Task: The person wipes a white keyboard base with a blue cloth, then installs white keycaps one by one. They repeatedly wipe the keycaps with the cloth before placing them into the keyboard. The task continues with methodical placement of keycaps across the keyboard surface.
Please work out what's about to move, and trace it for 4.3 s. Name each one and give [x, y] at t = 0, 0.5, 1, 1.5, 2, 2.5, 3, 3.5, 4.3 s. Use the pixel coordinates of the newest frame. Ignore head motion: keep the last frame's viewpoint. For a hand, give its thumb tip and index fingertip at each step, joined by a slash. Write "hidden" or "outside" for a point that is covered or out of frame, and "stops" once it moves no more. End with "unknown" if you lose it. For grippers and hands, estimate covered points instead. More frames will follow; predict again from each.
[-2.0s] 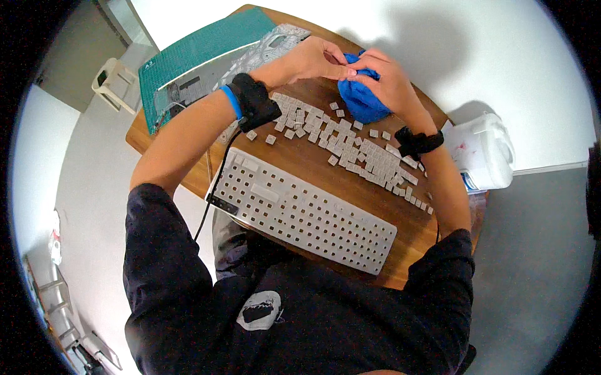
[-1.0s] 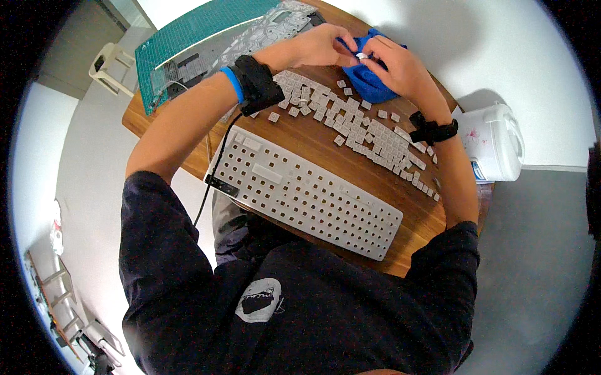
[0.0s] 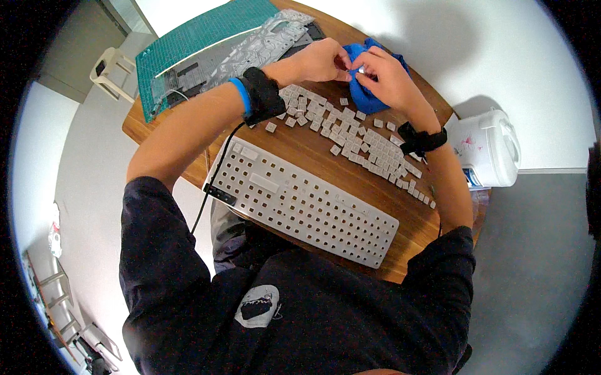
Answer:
blue cloth: [370, 82] [369, 85] [365, 86] [364, 83] [367, 80] [359, 91] stops
small white keycap: [362, 69] [363, 68] [364, 67] [364, 66] [382, 60] [285, 147] [273, 160] stops
small white keycap: hidden hidden [350, 68] [349, 68] [333, 63] [245, 141] [245, 146] [243, 149] [248, 156]
left hand: [349, 79]/[346, 69] [352, 81]/[345, 68] [350, 76]/[349, 63] [346, 76]/[347, 63] [335, 66]/[335, 61] [238, 146]/[253, 137] [239, 153]/[250, 142] [240, 154]/[247, 138] [242, 159]/[248, 150]
right hand: [359, 77]/[356, 67] [360, 74]/[357, 67] [359, 74]/[357, 64] [360, 71]/[358, 62] [376, 61]/[372, 48] [288, 154]/[281, 141] [269, 171]/[276, 155] [267, 172]/[275, 158] [276, 170]/[270, 158]

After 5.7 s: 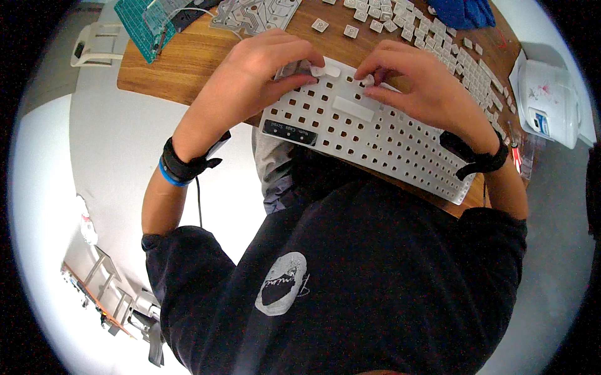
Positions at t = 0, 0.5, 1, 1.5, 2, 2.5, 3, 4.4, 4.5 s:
small white keycap: [367, 81] [351, 78] [351, 83] [359, 74] [356, 73] [353, 77] [347, 76] [371, 88] [369, 87]
small white keycap: [317, 71] [318, 71] [317, 70] [318, 71] [318, 71] [317, 70] [318, 70] [346, 80] [346, 79]
left hand: [309, 79]/[319, 62] [311, 76]/[319, 62] [310, 78]/[317, 61] [312, 78]/[316, 62] [308, 77]/[317, 61] [309, 78]/[317, 61] [309, 79]/[316, 61] [326, 83]/[336, 72] [325, 85]/[337, 74]
right hand: [372, 90]/[365, 76] [357, 85]/[354, 70] [356, 92]/[352, 79] [363, 83]/[358, 66] [364, 81]/[359, 65] [357, 85]/[358, 70] [357, 87]/[355, 77] [375, 98]/[384, 87] [374, 101]/[385, 89]

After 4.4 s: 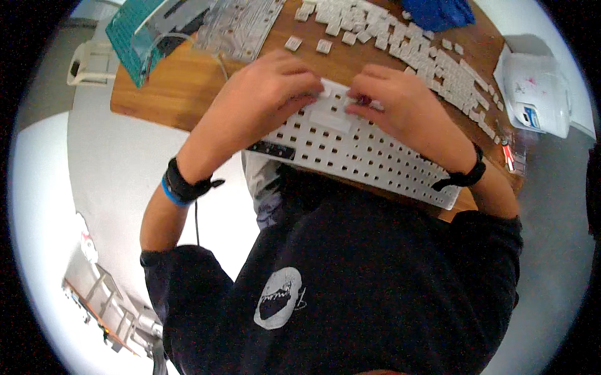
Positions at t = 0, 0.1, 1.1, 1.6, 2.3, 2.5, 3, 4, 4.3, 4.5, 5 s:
right hand: [353, 110]/[362, 97] [352, 112]/[363, 99] [357, 104]/[364, 97] [355, 113]/[360, 101] [366, 105]/[362, 90] [361, 108]/[364, 95] [356, 109]/[365, 99] [355, 109]/[355, 92] [352, 107]/[351, 90] [348, 107]/[354, 92] [343, 104]/[352, 89]

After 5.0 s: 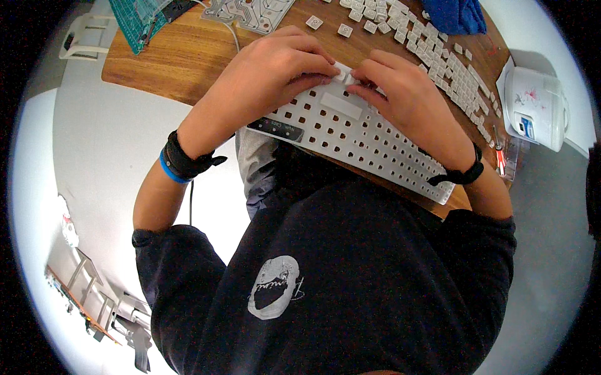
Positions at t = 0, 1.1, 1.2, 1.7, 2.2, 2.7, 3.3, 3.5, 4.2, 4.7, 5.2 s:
blue cloth: [455, 14] [455, 14] [455, 14] [455, 14] [455, 14] [455, 14] [455, 14] [455, 14] outside outside outside
small white keycap: [426, 15] [426, 15] [426, 15] [426, 15] [426, 15] [426, 15] [426, 15] [426, 15] [426, 15] [414, 16] outside
left hand: [321, 80]/[331, 68] [318, 80]/[330, 68] [318, 80]/[331, 68] [318, 81]/[330, 68] [319, 80]/[331, 69] [320, 82]/[332, 71] [315, 84]/[330, 72] [313, 83]/[326, 73] [360, 39]/[390, 33] [404, 9]/[414, 12] outside
right hand: [353, 90]/[363, 77] [359, 90]/[356, 70] [360, 90]/[358, 72] [357, 87]/[350, 70] [361, 92]/[357, 77] [358, 92]/[358, 77] [361, 90]/[357, 82] [359, 92]/[354, 77] outside outside outside

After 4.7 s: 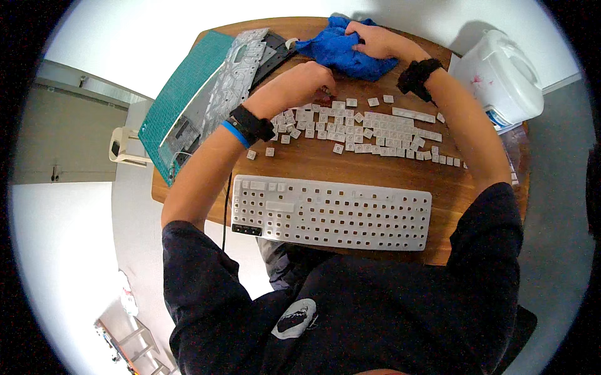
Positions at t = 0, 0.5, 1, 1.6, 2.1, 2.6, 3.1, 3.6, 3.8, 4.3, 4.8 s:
blue cloth: [347, 51] [341, 51] [324, 49] [322, 55] [345, 52] [341, 52] [341, 52] [320, 56] [327, 59] [329, 56] [326, 61]
small white keycap: [332, 97] [329, 77] [324, 54] [324, 47] hidden hidden hidden hidden hidden hidden hidden
wide white keycap: [339, 105] [339, 105] [339, 105] [339, 105] [339, 105] [339, 105] [330, 94] [324, 67] [320, 53] [320, 43] hidden
left hand: [323, 96]/[332, 94] [330, 61]/[327, 62] [323, 53]/[316, 38] [324, 45]/[310, 39] [327, 80]/[331, 77] [335, 99]/[335, 94] [330, 87]/[333, 82] [329, 59]/[328, 51] [331, 54]/[328, 51] [334, 49]/[333, 44] [330, 52]/[327, 53]
right hand: [350, 49]/[342, 33] [327, 54]/[322, 38] [330, 56]/[313, 40] [328, 54]/[324, 37] [351, 43]/[351, 30] [350, 45]/[351, 33] [349, 47]/[348, 35] [330, 64]/[320, 49] [332, 57]/[325, 47] [328, 44]/[321, 28] [330, 50]/[325, 38]

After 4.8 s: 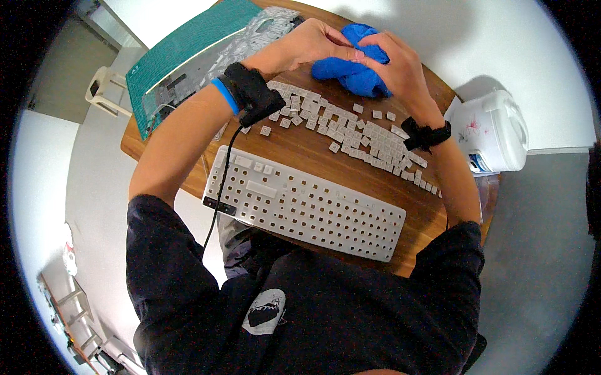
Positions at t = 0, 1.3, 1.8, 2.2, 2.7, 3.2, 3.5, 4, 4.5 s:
blue cloth: [358, 64] [360, 92] stops
small white keycap: hidden [305, 92] [291, 121] [281, 143] [270, 168] stops
wide white keycap: hidden [334, 71] [305, 149] [282, 174] stops
left hand: [362, 57]/[355, 56] [305, 87]/[316, 81] [254, 172]/[256, 159] [259, 174]/[268, 155] [260, 170]/[267, 159] [266, 174]/[274, 157] [268, 174]/[271, 158] [270, 176]/[270, 160] [266, 179]/[270, 162]
right hand: [363, 55]/[363, 43] [345, 81]/[332, 57] [320, 152]/[308, 138] [298, 179]/[287, 164] [299, 176]/[285, 164] [294, 174]/[285, 162] [286, 178]/[285, 161] [289, 173]/[286, 157] [290, 176]/[288, 161]

